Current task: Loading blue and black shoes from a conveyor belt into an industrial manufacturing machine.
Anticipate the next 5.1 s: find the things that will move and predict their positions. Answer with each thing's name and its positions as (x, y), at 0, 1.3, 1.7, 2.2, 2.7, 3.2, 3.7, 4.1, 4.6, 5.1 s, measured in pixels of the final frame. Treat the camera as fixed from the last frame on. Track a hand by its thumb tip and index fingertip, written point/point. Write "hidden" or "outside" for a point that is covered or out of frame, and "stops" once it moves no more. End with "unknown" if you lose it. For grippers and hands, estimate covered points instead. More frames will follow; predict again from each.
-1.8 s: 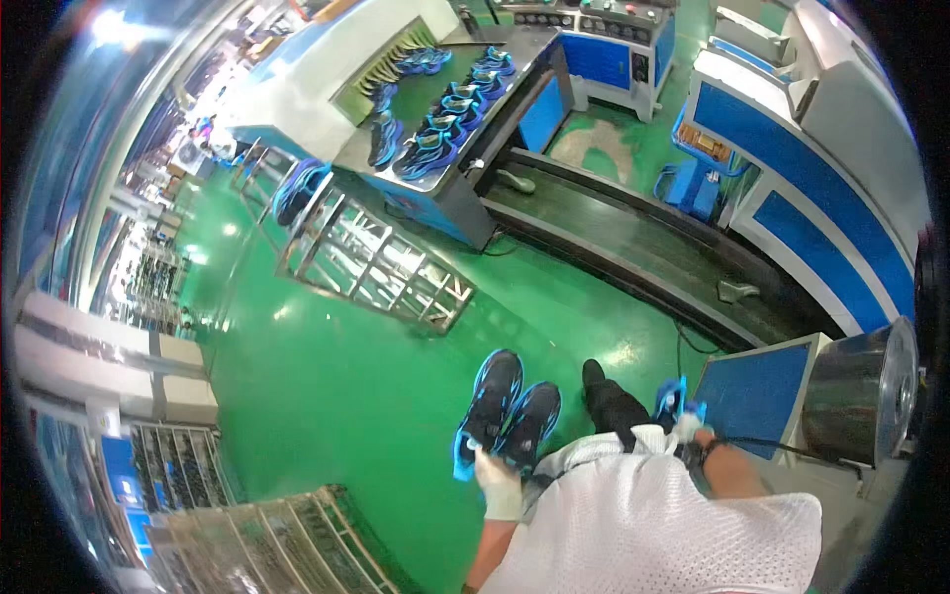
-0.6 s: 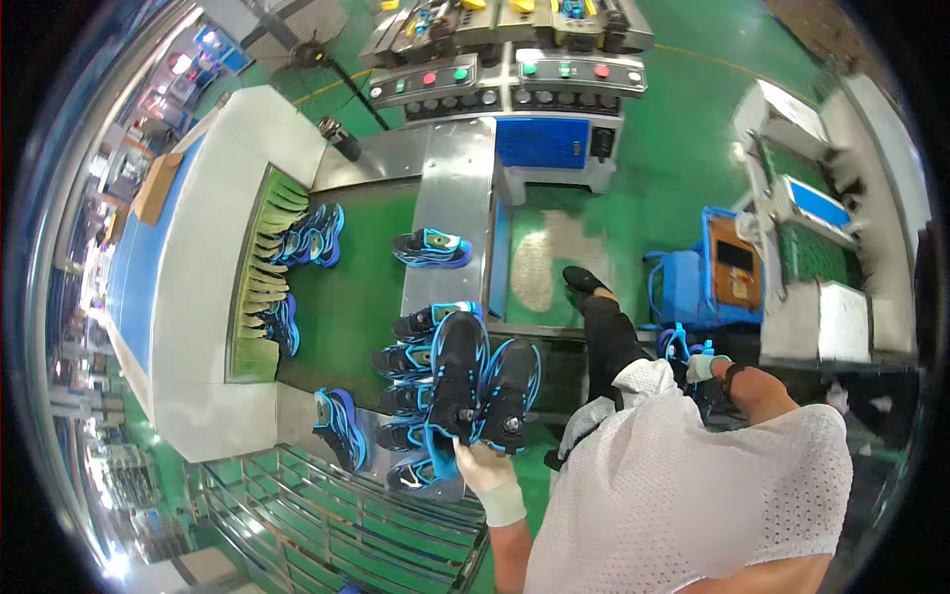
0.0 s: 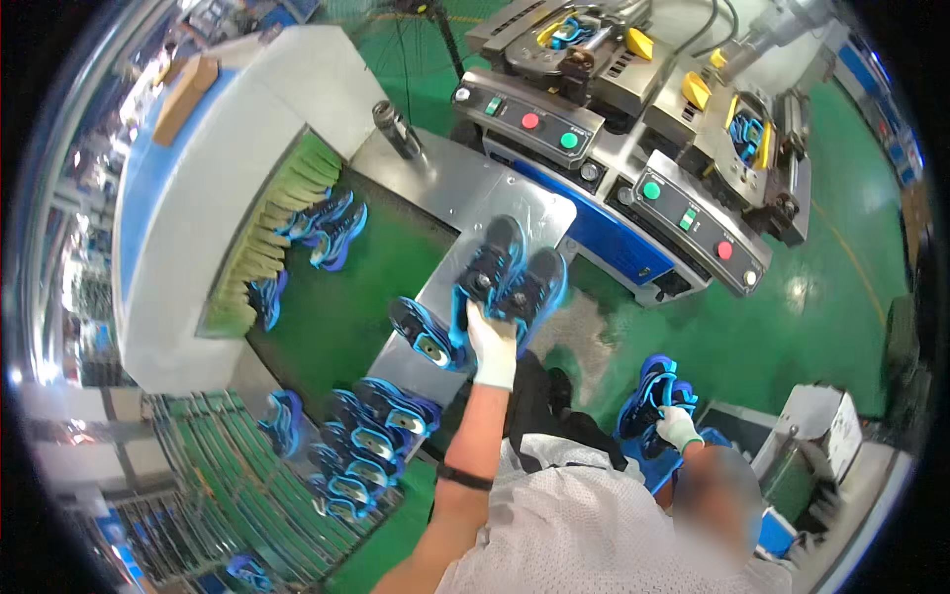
black and blue sneaker: (488, 272) (447, 272) (456, 265) (445, 293) (446, 327) (473, 318) (465, 310) (457, 315) (467, 302) (392, 269)
black and blue sneaker: (531, 294) (485, 267) (480, 247) stops
black and blue sneaker: (646, 398) (450, 199) stops
black and blue sneaker: (672, 408) (480, 178) stops
left hand: (466, 298)/(479, 282) (486, 306)/(467, 303) (467, 381)/(452, 374) (413, 424)/(405, 416) (407, 351)/(397, 339) (432, 432)/(421, 428) (355, 428)/(352, 423) (354, 431)/(349, 427) (439, 357)/(419, 348) (308, 435)/(296, 443)
right hand: (659, 420)/(658, 409) (499, 213)/(493, 209) (505, 301)/(482, 281) (461, 294)/(455, 277) (484, 322)/(478, 300) (502, 310)/(496, 295) (488, 306)/(491, 293) (493, 316)/(487, 303) (494, 295)/(490, 283) (429, 260)/(424, 251)

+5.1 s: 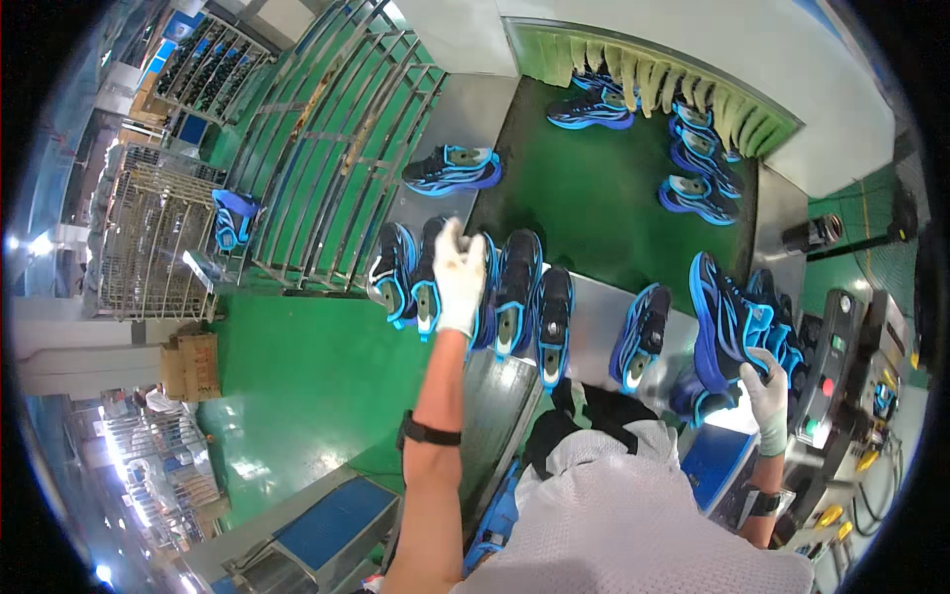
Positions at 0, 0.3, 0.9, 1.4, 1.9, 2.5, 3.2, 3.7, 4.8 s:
black and blue sneaker: (726, 321) (685, 275) (677, 259) (475, 486) outside outside stops
black and blue sneaker: (701, 398) (701, 398) (701, 398) (701, 398) (701, 398) (701, 398) (701, 398) (701, 398) (657, 475)
black and blue sneaker on a last: (453, 169) (461, 177) (440, 184) outside outside outside stops
left hand: (484, 240)/(459, 222) (453, 171)/(422, 157) (384, 210)/(381, 203) outside outside outside outside (530, 488)/(525, 472) (583, 459)/(582, 436)
right hand: (742, 369)/(745, 353) (716, 323)/(718, 317) (714, 316)/(712, 306) (538, 437)/(512, 419) outside outside (508, 587)/(491, 582) (672, 435)/(679, 415) (660, 498)/(659, 482)

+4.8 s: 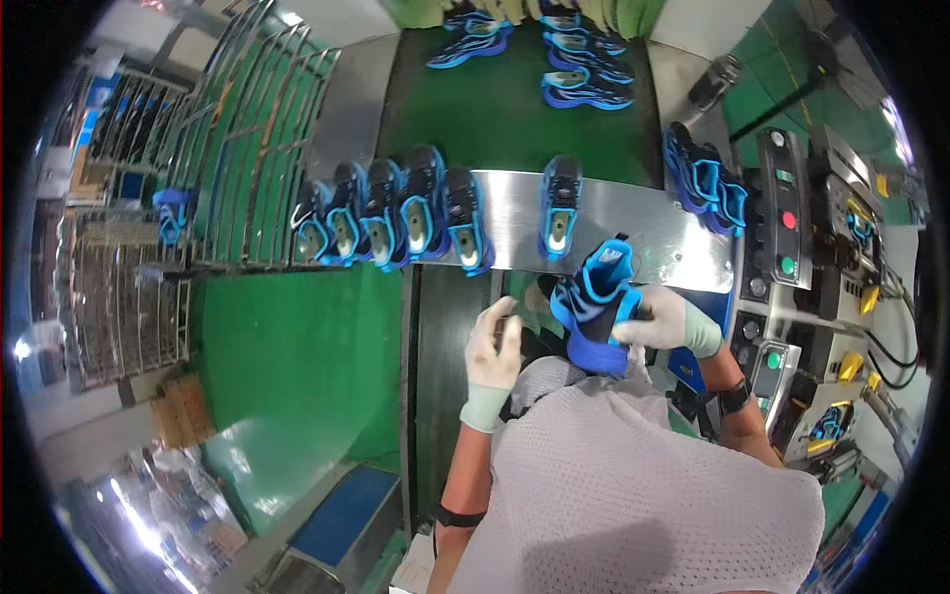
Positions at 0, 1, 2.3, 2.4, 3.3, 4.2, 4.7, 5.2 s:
black and blue sneaker: (597, 304) (630, 230) outside outside hidden hidden hidden hidden
black and blue sneaker: (690, 168) (690, 168) (690, 168) (690, 168) (690, 168) (691, 169) (659, 232) (635, 296)
black and blue sneaker on a last: (466, 220) (467, 221) outside outside hidden hidden hidden hidden
left hand: (517, 324)/(508, 300) (465, 212)/(462, 203) outside outside (432, 518)/(401, 521) (603, 237)/(599, 207) (596, 233)/(586, 206) (614, 272)/(584, 234)
right hand: (615, 336)/(612, 326) (660, 282)/(663, 249) outside outside (342, 324)/(340, 304) (691, 211)/(692, 200) (672, 253)/(670, 242) (662, 321)/(658, 304)

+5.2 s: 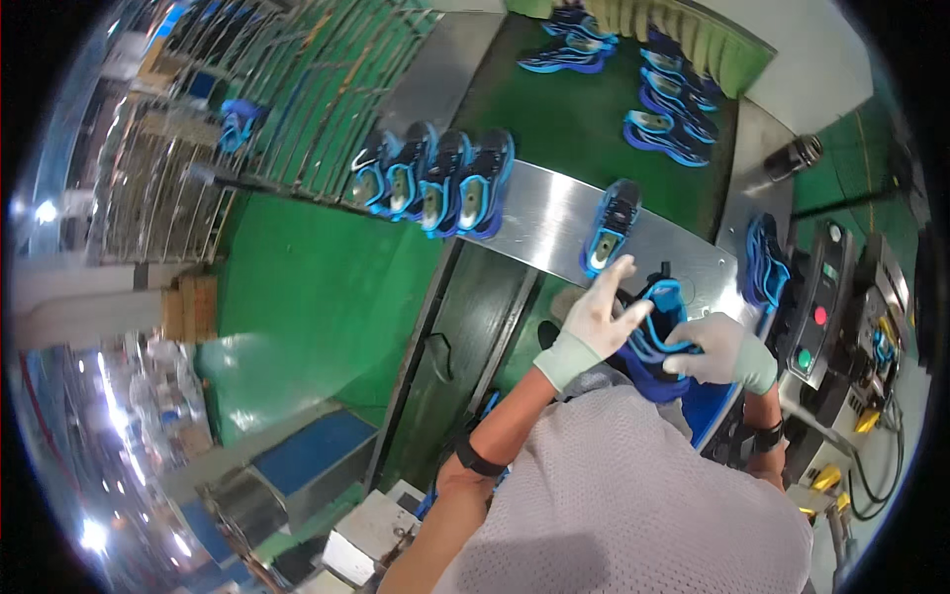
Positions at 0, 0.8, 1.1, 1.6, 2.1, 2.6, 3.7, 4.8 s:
black and blue sneaker: (653, 334) (569, 298) (674, 242) (662, 231) stops
black and blue sneaker: (764, 261) (764, 261) (764, 261) (760, 266) (752, 251) (719, 249) (679, 249) (679, 249)
left hand: (642, 306)/(627, 261) (535, 334)/(523, 304) (597, 258)/(599, 227) (599, 239)/(613, 221) (600, 238)/(612, 216) (616, 225)/(616, 211) (662, 287)/(668, 268) (706, 287)/(713, 272)
right hand: (670, 367)/(672, 350) (585, 334)/(590, 314) (653, 291)/(658, 284) (761, 316)/(766, 300) (779, 281)/(775, 265) (719, 293)/(721, 279) (770, 240)/(755, 237) (762, 323)/(759, 320)

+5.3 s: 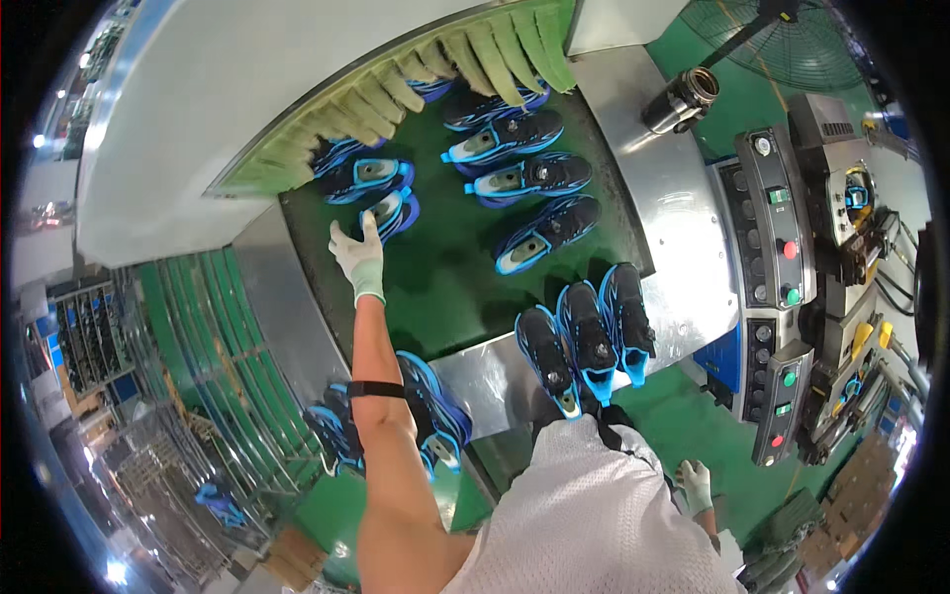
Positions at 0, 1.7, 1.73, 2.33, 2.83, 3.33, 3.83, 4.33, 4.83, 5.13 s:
black and blue sneaker: (626, 319) (626, 319) (626, 319) (626, 319) (626, 319) (619, 317) (639, 314) (714, 550) outside outside
black and blue sneaker on a last: (386, 217) (787, 483) (794, 477) (835, 365) (854, 393) stops
black and blue sneaker on a last: hidden (842, 365) (845, 361) (697, 321) (678, 292) (686, 294) (727, 389) (678, 586) outside outside
left hand: (370, 218)/(336, 226) (852, 366)/(850, 356) (852, 368)/(850, 360) (694, 338)/(684, 311) (673, 337)/(660, 308) (641, 384)/(632, 355) (634, 364)/(630, 350) (692, 539)/(701, 538) outside (711, 510)/(714, 507)
right hand: (685, 458)/(682, 466) (771, 499)/(772, 488) (778, 495)/(779, 485) (839, 360)/(836, 369) (776, 380)/(802, 364) (668, 330)/(697, 312) (714, 407)/(707, 410) (666, 578)/(663, 575) outside (697, 536)/(703, 533)

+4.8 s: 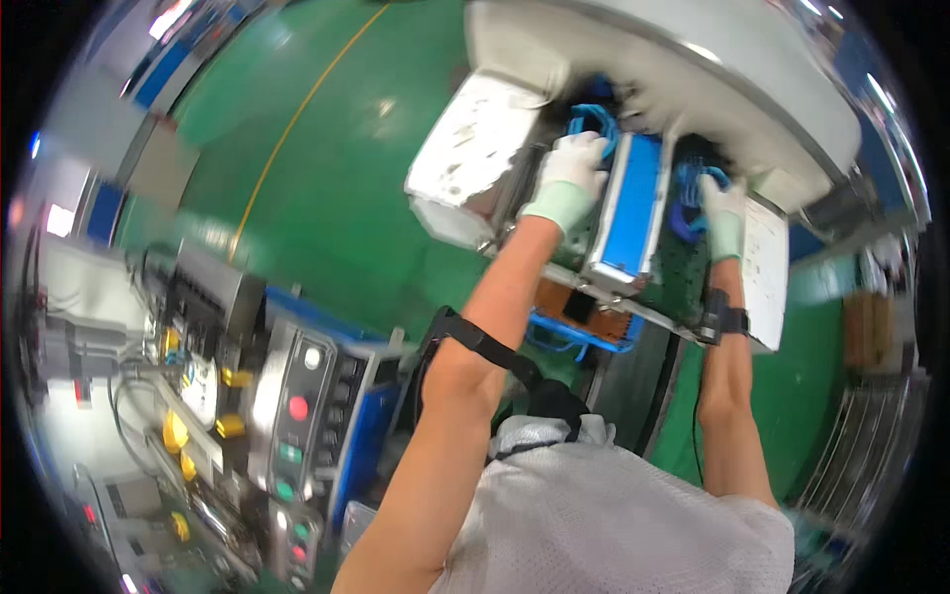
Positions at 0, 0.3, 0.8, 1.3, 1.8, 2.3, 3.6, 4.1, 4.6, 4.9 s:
black and blue sneaker: (467, 586) (467, 586) (467, 586) (467, 586) (467, 586) (467, 586) (467, 586) (437, 576) (453, 557) (455, 569)
black and blue sneaker: (591, 126) (579, 173) hidden hidden hidden hidden hidden hidden hidden hidden
black and blue sneaker on a last: (693, 190) (690, 245) hidden hidden hidden hidden hidden hidden hidden hidden
black and blue sneaker on a last: outside outside outside outside outside (245, 490) (205, 508) (230, 592) stops
black and blue sneaker on a last: (207, 507) (207, 507) (207, 507) (207, 507) (207, 507) (211, 487) (366, 564) (377, 571) stops
left hand: (606, 174)/(609, 150) (452, 379)/(448, 366) outside outside outside/(273, 583) (214, 488)/(201, 498) (374, 548)/(379, 563) (425, 562)/(433, 585) (460, 564)/(460, 567) (462, 593)/outside
right hand: (705, 181)/(733, 177) (496, 331)/(487, 308) (406, 474)/(395, 462) (380, 538)/(373, 525) (295, 567)/(300, 569) (274, 498)/(272, 466) (200, 467)/(194, 477) (315, 511)/(285, 517) (370, 512)/(349, 508) (380, 530)/(361, 517)

